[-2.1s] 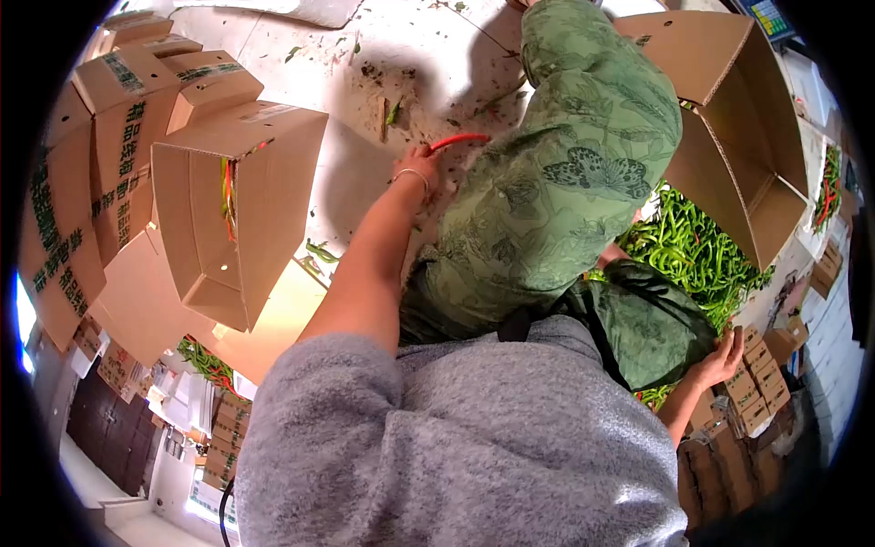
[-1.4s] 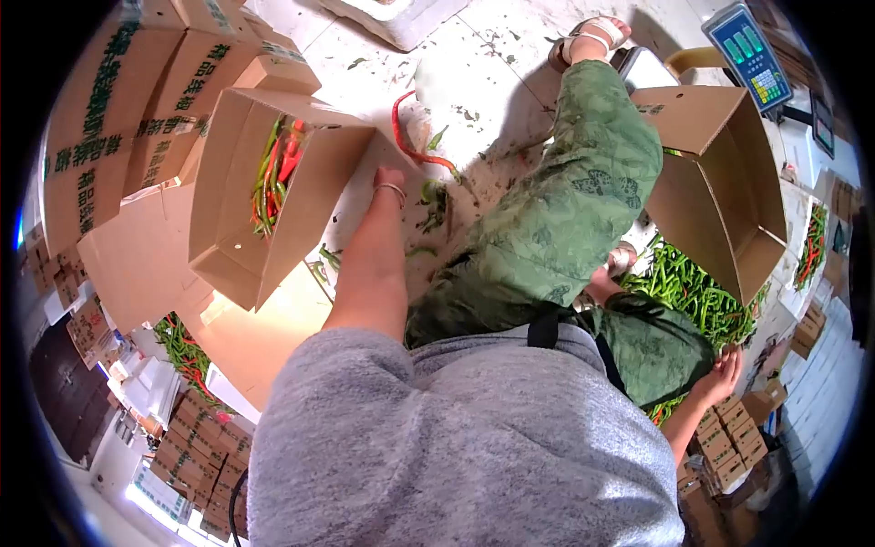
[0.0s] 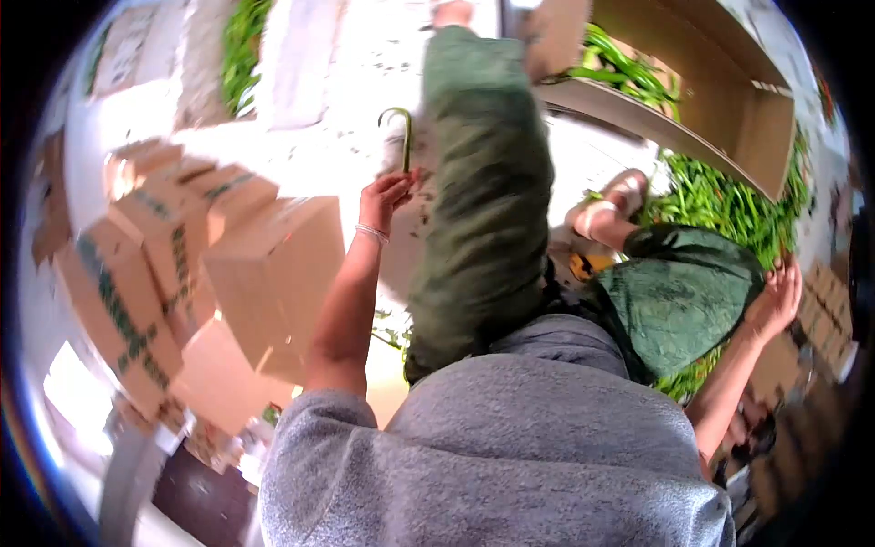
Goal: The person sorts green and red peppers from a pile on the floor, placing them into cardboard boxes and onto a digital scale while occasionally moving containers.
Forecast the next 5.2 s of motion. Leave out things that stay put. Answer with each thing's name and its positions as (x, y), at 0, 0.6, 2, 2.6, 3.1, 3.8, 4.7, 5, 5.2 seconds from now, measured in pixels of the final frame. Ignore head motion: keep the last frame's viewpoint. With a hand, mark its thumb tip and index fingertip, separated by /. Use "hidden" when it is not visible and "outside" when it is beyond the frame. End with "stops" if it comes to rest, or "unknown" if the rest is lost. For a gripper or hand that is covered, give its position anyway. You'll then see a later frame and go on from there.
hooked green pepper: (407, 134) (247, 262) (288, 228) (326, 264) outside hidden hidden hidden hidden
long wavy green pepper: hidden hidden hidden hidden hidden hidden outside (694, 29) (708, 32)
left hand: (403, 184)/(407, 177) (289, 294)/(279, 257) (304, 298)/(289, 286) (327, 311)/(342, 286) (461, 184)/(437, 141) outside unknown
right hand: (793, 275)/(792, 255) (794, 262)/(796, 242) (794, 273)/(796, 253) (797, 316)/(803, 294) (800, 333)/(804, 316) (806, 315)/(811, 296) outside (775, 73)/(776, 93) (794, 82)/(790, 106)

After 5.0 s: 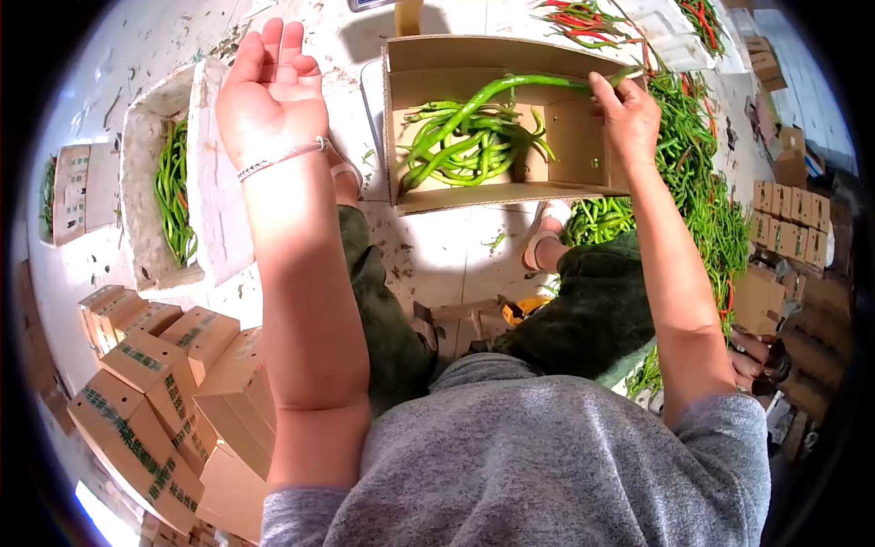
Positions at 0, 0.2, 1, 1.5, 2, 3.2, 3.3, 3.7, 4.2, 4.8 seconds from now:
long wavy green pepper: (499, 85) (510, 81) (542, 62) (482, 115) hidden hidden hidden hidden hidden hidden
left hand: (255, 44)/(259, 35) (259, 44)/(265, 32) (276, 31)/(286, 19) (278, 32)/(287, 21) (282, 35)/(293, 21) (298, 32)/(318, 12) (297, 34)/(318, 13) (277, 34)/(293, 20) (346, 13)/(359, 2) outside
right hand: (593, 76)/(604, 93) (615, 71)/(619, 99) (673, 96)/(664, 99) (493, 101)/(511, 64) (439, 124)/(432, 93) (454, 178)/(443, 154) (459, 181)/(445, 160) (604, 73)/(611, 70) (648, 172)/(652, 149) (651, 139)/(643, 125)

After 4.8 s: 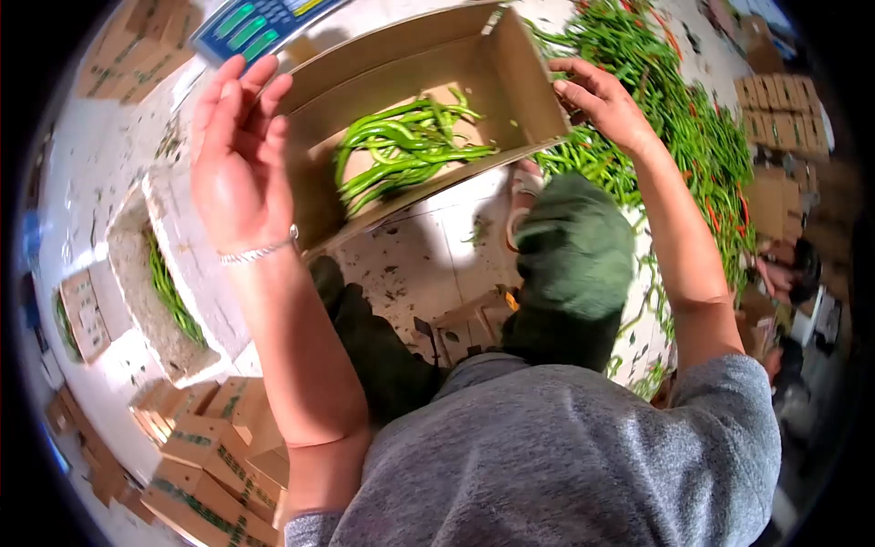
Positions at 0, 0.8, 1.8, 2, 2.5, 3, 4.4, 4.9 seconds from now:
open cardboard box: (417, 130) (362, 108) stops
handful of green peppers: hidden (580, 288) (593, 249) (612, 264) (607, 224) (690, 253) (591, 360) (294, 142)
left hand: (240, 84)/(252, 62) (521, 115)/(522, 78) (675, 261)/(660, 243) (679, 266)/(669, 247) (678, 262)/(674, 247) (685, 253)/(682, 238) (336, 406)/(335, 401) (311, 409)/(306, 399)
right hand: (565, 86)/(554, 72) (599, 280)/(599, 277) (597, 248)/(602, 251) (622, 258)/(628, 252) (615, 225)/(617, 213) (698, 251)/(698, 237) (650, 245)/(670, 163) (374, 77)/(334, 54)

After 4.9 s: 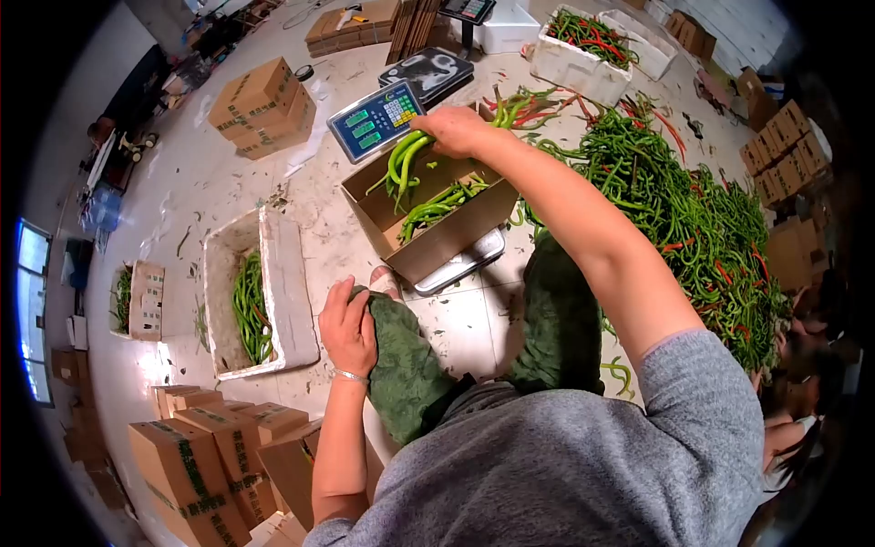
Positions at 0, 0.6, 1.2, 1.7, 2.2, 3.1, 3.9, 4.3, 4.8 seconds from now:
handful of green peppers: (405, 159) (462, 199) hidden hidden hidden hidden hidden hidden hidden
bunch of long green peppers: hidden hidden hidden (624, 269) (603, 243) (566, 225) (568, 235) (565, 238) (562, 240)
left hand: (365, 309)/(367, 294) (376, 299)/(378, 284) (500, 245)/(493, 229) (547, 233)/(545, 233) (596, 257)/(601, 252) (561, 213)/(564, 209) (565, 215)/(571, 214) (565, 218)/(569, 219) (562, 219)/(567, 222)
right hand: (436, 145)/(421, 134) (530, 145)/(529, 123) (650, 291)/(651, 291) (617, 265)/(615, 271) (615, 246)/(610, 247) (610, 276)/(613, 274) (596, 270)/(605, 261) (593, 262)/(602, 258) (633, 233)/(624, 238)

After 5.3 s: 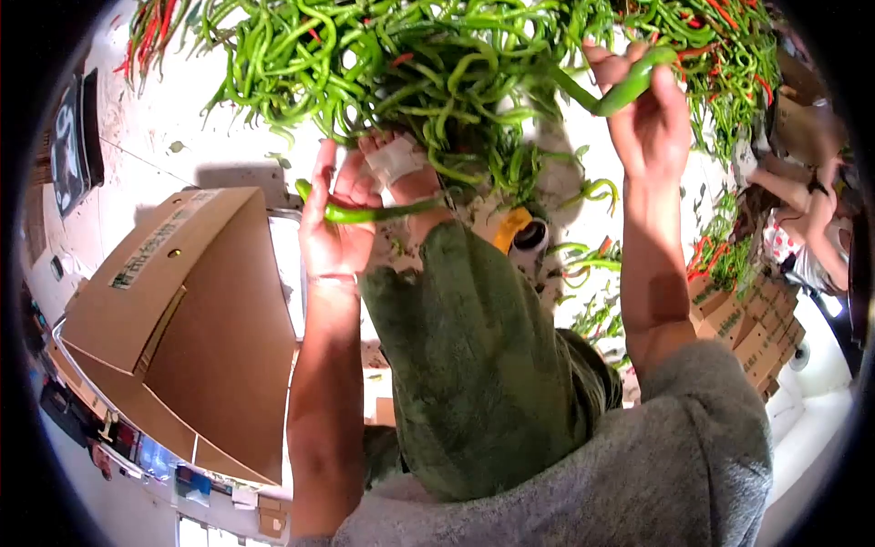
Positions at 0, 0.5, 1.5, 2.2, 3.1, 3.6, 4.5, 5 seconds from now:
bunch of long green peppers: (355, 213) (357, 211) (348, 217) (430, 127) (313, 145) (305, 180) (325, 183) (320, 119)
bent green pepper: (618, 93) (573, 167) hidden hidden hidden hidden hidden hidden
thin green pepper: hidden hidden hidden hidden (564, 50) (582, 195) hidden hidden
left hand: (311, 182)/(328, 145) (317, 175)/(333, 139) (310, 177)/(324, 141) (485, 136)/(483, 105) (317, 133)/(346, 103) (325, 170)/(329, 137) (345, 176)/(355, 147) (381, 184)/(375, 136)
right hand: (659, 68)/(634, 58) (650, 132)/(622, 132) (541, 46)/(572, 53) (554, 133)/(563, 126) (550, 62)/(549, 71) (611, 200)/(604, 193) (555, 167)/(571, 122) (453, 210)/(469, 86)

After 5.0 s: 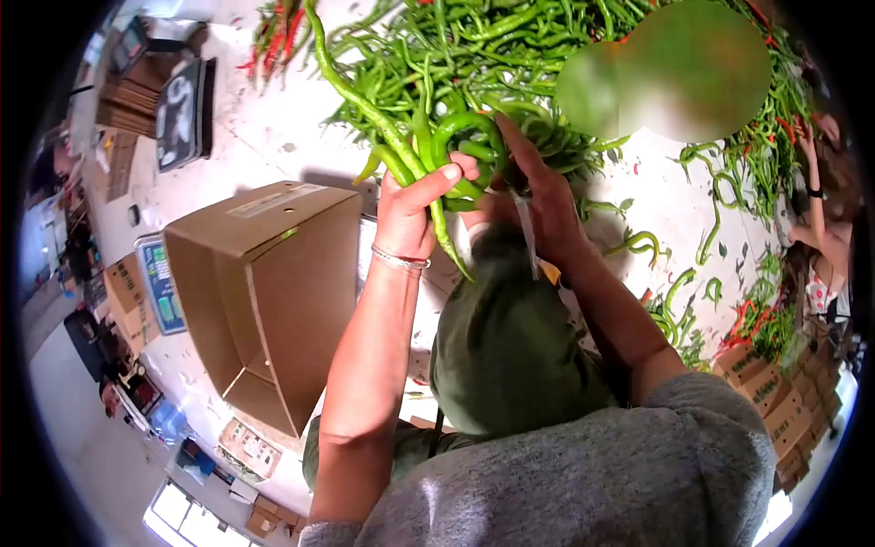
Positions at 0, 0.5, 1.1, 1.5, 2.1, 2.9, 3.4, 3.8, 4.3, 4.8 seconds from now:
bunch of long green peppers: (417, 148) (258, 130) (167, 300) (160, 314) (266, 251) stops
left hand: (454, 170)/(454, 148) (192, 455)/(184, 415) outside (219, 538)/(190, 519) (188, 411)/(167, 400) (300, 457)/(283, 447) (293, 461)/(274, 453) (299, 475)/(279, 474) (315, 469)/(295, 459) (308, 489)/(297, 480)

